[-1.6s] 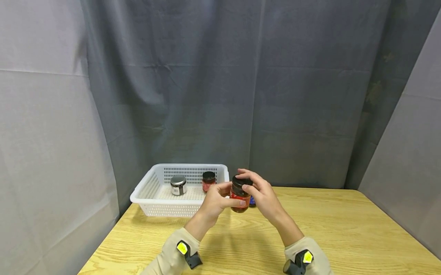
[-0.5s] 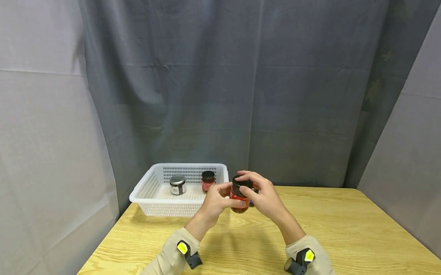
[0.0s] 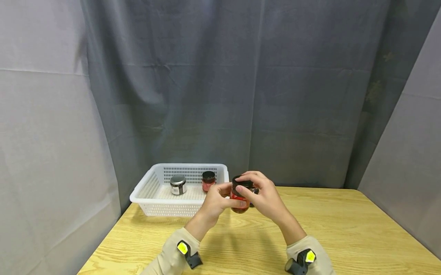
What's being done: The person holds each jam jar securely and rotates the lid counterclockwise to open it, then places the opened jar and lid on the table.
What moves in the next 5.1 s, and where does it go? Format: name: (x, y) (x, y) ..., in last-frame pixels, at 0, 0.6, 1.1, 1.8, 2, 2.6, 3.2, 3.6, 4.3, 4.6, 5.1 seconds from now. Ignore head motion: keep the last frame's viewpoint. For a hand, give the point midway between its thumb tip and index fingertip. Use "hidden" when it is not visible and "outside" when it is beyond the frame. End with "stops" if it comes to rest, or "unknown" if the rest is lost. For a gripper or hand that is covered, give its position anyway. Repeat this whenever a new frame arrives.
black jar lid with white underside: (243, 181) (243, 181) (242, 181) (243, 182) (244, 182) (243, 181) (246, 183) (246, 183) (251, 177) (257, 177) (257, 178)
right hand: (242, 184) (244, 180) (241, 182) (242, 183) (242, 183) (243, 182) (247, 184) (248, 182) (256, 173) (259, 172) (260, 174)

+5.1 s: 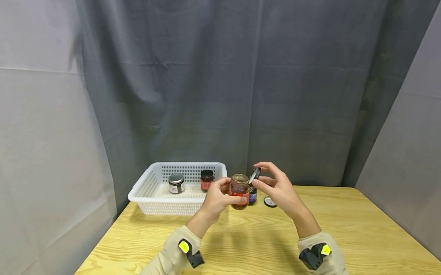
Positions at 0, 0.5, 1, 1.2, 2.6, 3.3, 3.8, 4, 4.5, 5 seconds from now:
glass jam jar with red label: (240, 193) (239, 193) (246, 186) (248, 187) (282, 189) (285, 193) stops
black jar lid with white underside: (255, 176) (255, 177) (264, 175) (266, 176) (299, 189) (305, 200) (307, 205) stops
left hand: (248, 189) (248, 187) (254, 183) (255, 183) (288, 187) (292, 191) stops
right hand: (258, 173) (259, 174) (269, 175) (272, 176) (303, 190) (310, 199) (310, 204) (311, 206) (310, 203) (309, 202)

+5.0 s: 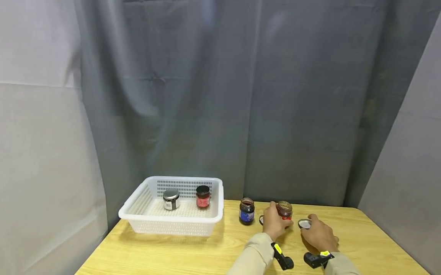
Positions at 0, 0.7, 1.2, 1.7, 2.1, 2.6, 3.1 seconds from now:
left hand: (290, 212) (290, 210) (291, 208) (294, 203) (297, 195) (271, 183) (249, 180)
right hand: (310, 221) (309, 221) (309, 220) (309, 212) (305, 199) (293, 193) (282, 193)

